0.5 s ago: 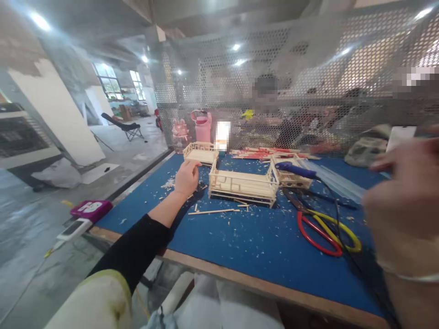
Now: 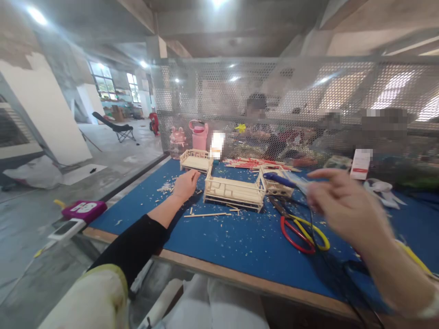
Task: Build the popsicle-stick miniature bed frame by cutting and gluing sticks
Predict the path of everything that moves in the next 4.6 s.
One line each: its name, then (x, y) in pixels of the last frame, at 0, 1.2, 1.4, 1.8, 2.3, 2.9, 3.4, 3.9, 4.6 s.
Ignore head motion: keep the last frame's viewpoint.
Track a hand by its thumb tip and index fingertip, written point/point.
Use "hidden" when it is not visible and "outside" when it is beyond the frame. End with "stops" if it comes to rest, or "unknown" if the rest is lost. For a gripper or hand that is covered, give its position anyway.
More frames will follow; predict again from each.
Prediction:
thin wooden stick: hidden (283, 176) (283, 174) (282, 172) (281, 173) (279, 173) (278, 173) (253, 184) (281, 174)
left hand: (198, 173)/(199, 177) (195, 175)/(200, 172) (198, 173)/(200, 175) (194, 176)/(197, 175) (200, 173)/(199, 173) (190, 171)/(194, 171) (195, 171)/(194, 168) (239, 196)/(241, 193) (200, 171)/(202, 168)

